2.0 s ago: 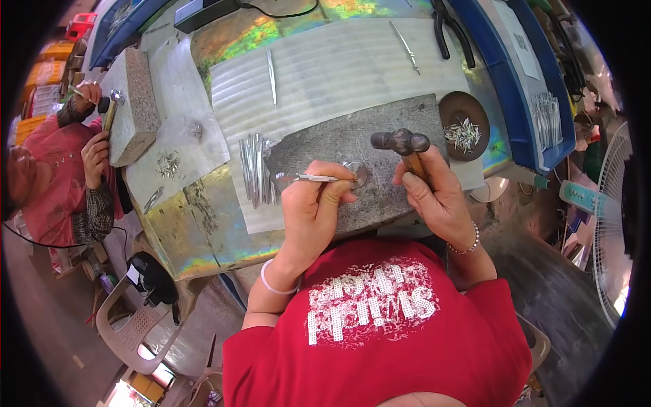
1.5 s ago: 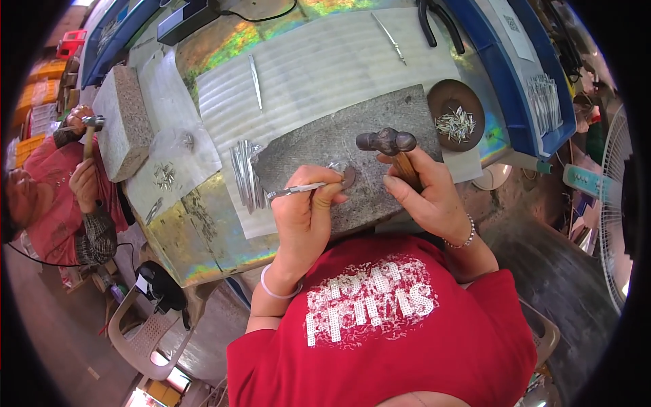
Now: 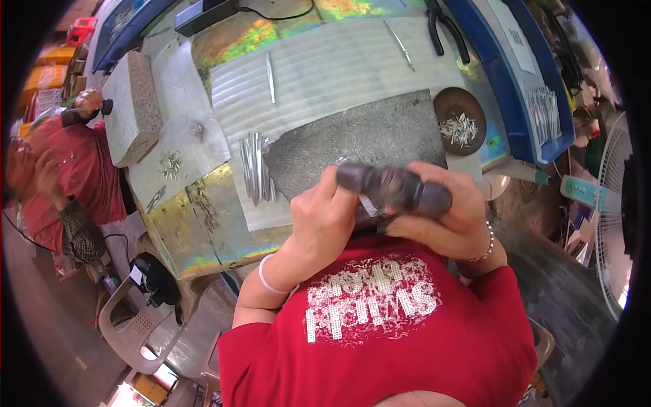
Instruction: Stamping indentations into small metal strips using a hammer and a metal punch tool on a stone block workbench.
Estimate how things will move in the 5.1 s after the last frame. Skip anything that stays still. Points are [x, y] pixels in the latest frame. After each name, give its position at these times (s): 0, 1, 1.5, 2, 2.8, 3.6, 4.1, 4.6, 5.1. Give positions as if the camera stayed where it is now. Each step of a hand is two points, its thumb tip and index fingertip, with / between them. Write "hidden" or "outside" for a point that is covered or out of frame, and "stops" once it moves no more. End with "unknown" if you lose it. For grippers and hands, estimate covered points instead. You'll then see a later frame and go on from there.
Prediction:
ball-peen hammer with wooden handle: [397, 193] [417, 228] [432, 232] [538, 334] [387, 142] stops
tapered silver metal strip: [367, 206] [372, 187] [372, 189] [379, 189] [287, 155] [350, 174] [378, 196] [381, 202] [368, 219]
silver metal strip with pointed tip fitting: [400, 45] [400, 45] [400, 45] [400, 45] [400, 45] [414, 179] [388, 190] [389, 197] [372, 214]
left hand: [351, 194]/[363, 179] [363, 187]/[362, 177] [363, 184]/[365, 176] [351, 188]/[362, 177] [308, 169]/[312, 146] [347, 186]/[356, 165] [373, 208]/[372, 197] [377, 216]/[374, 204] [382, 201]/[376, 199]
right hand: [391, 224]/[383, 184] [440, 254]/[427, 213] [443, 261]/[435, 222] [467, 282]/[456, 239] [418, 145]/[409, 112] [417, 146]/[408, 132] [378, 204]/[385, 188] [378, 212]/[386, 194] [382, 172]/[391, 179]

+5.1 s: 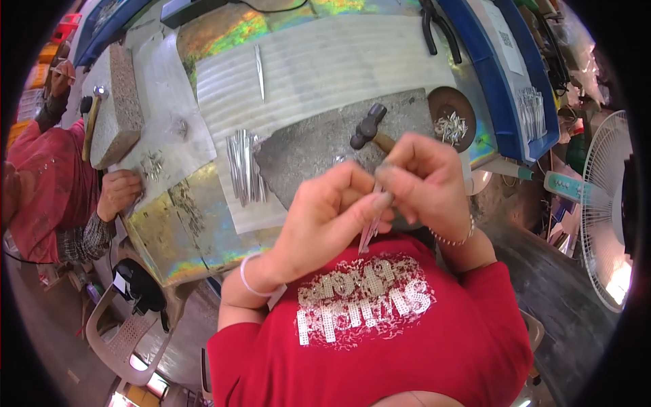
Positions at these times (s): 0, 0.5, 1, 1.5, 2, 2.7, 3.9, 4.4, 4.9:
ball-peen hammer with wooden handle: [379, 138] [379, 138] [379, 138] [379, 138] [379, 138] [379, 138] [404, 154] [410, 165] [361, 244]
tapered silver metal strip: [370, 219] [381, 209] [389, 210] [414, 239] [410, 229] [302, 200] [310, 175] [334, 196] [362, 197]
silver metal strip with pointed tip fitting: [377, 214] [388, 209] [394, 212] [419, 239] [415, 229] [407, 50] [399, 41] stops
left hand: [384, 200]/[377, 198] [398, 187]/[383, 191] [414, 195]/[389, 199] [433, 219]/[410, 228] [432, 219]/[414, 218] [319, 200]/[315, 194] [341, 174]/[343, 171] [345, 180]/[352, 175] [371, 204]/[371, 185]
right hand: [386, 171]/[393, 178] [390, 144]/[399, 158] [405, 153]/[410, 165] [437, 186]/[440, 193] [430, 176]/[430, 187] [389, 20]/[399, 19] [415, 185]/[417, 154] [411, 200]/[416, 164] [376, 235]/[375, 215]

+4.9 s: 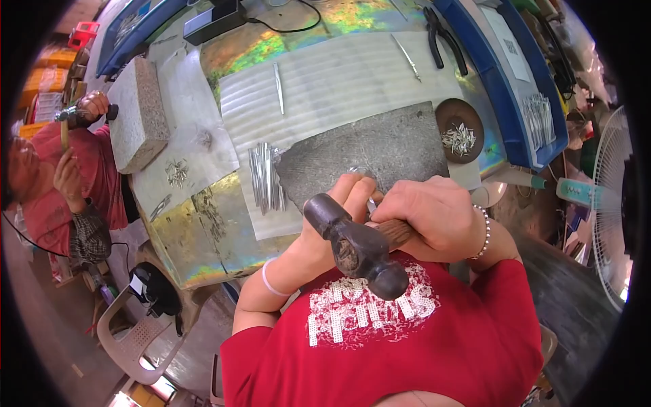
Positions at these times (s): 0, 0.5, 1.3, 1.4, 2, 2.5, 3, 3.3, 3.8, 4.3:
ball-peen hammer with wooden handle: [366, 244] [432, 228] [406, 228] [466, 229] [397, 149] stops
tapered silver metal strip: [371, 206] [379, 204] [369, 197] [375, 200] [332, 181] [386, 205] [384, 216] [380, 213] [376, 220] [305, 183]
left hand: [379, 212]/[379, 194] [367, 199]/[368, 188] [364, 195]/[368, 185] [362, 193]/[366, 187] [337, 185]/[352, 181] [357, 214]/[361, 199] [383, 226]/[381, 221] [381, 225]/[375, 222] [376, 225]/[376, 221] [285, 187]/[298, 169]
right hand: [382, 238]/[379, 218] [443, 259]/[436, 225] [446, 258]/[439, 217] [454, 253]/[458, 204] [392, 207]/[389, 178] [403, 189]/[409, 183] [381, 198]/[382, 194] [376, 195]/[374, 191] [368, 197]/[370, 194] [360, 200]/[357, 183]

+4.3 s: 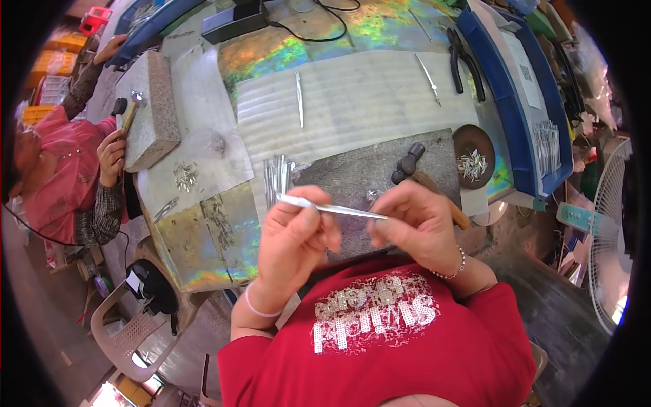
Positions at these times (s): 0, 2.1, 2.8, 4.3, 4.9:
ball-peen hammer with wooden handle: [419, 176] [419, 176] [416, 175] [477, 141] [469, 162]
tapered silver metal strip: [332, 209] [298, 102] stops
left hand: [309, 209]/[322, 191] [254, 204]/[248, 198] [257, 205]/[253, 187] [344, 247]/[349, 218] [352, 228]/[366, 222]

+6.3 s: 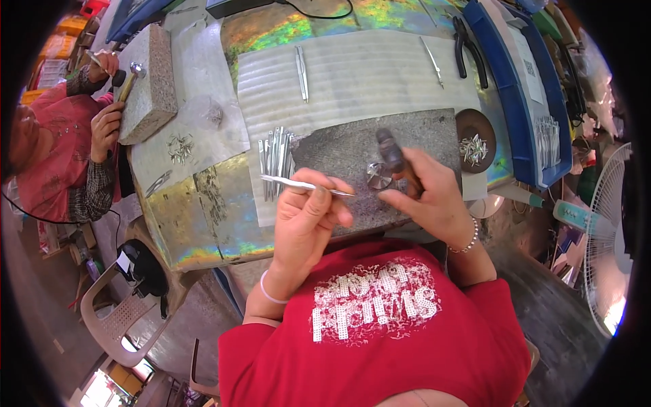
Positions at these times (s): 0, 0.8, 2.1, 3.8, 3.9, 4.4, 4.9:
ball-peen hammer with wooden handle: [399, 165] [451, 164] [463, 175] [444, 227] [438, 228] [565, 360] hidden
tapered silver metal strip: [305, 185] [340, 178] [339, 175] [391, 193] [390, 192] [396, 194] [396, 193]
left hand: [320, 189]/[328, 186] [363, 179]/[369, 178] [364, 175]/[368, 176] [373, 188]/[384, 182] stops
right hand: [386, 195]/[392, 159] [433, 199]/[430, 172] [461, 218]/[459, 166] [467, 255]/[469, 217] [463, 254]/[464, 219] [487, 279]/[495, 253] [482, 277]/[488, 240]

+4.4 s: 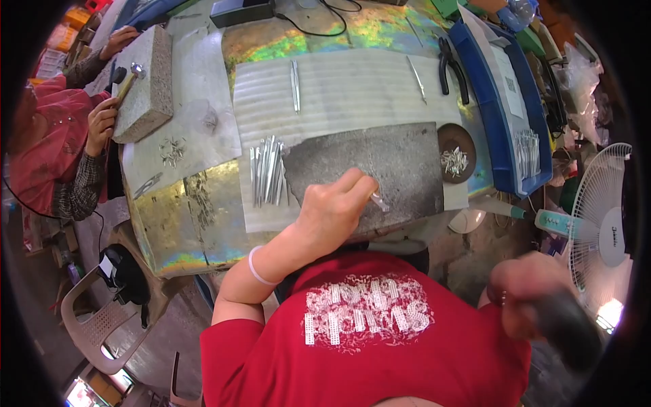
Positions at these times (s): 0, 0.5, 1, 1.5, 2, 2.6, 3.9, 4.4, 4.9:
ball-peen hammer with wooden handle: [559, 324] [585, 350] [411, 164] [404, 158] stops
tapered silver metal strip: [378, 200] [379, 200] [308, 164] [322, 157] [333, 175] [396, 193] [395, 221] [398, 224] [407, 233]
silver metal strip with pointed tip fitting: [417, 78] [417, 78] [417, 78] [417, 78] [416, 78] [418, 182] [404, 220] [404, 224] [411, 234]
left hand: [361, 196]/[370, 192] [359, 196]/[369, 190] [328, 170]/[345, 176] [344, 171]/[337, 145] [342, 186]/[347, 163] [386, 205]/[389, 189] [404, 212]/[385, 213] [416, 210]/[400, 209] [426, 213]/[408, 220]
right hand: [469, 270]/[475, 241] [464, 266]/[467, 228] [426, 194]/[424, 163] [432, 128]/[433, 112] [416, 78]/[416, 74] [407, 192]/[407, 188] [404, 179]/[411, 188] [413, 177]/[417, 185] [423, 188]/[425, 197]

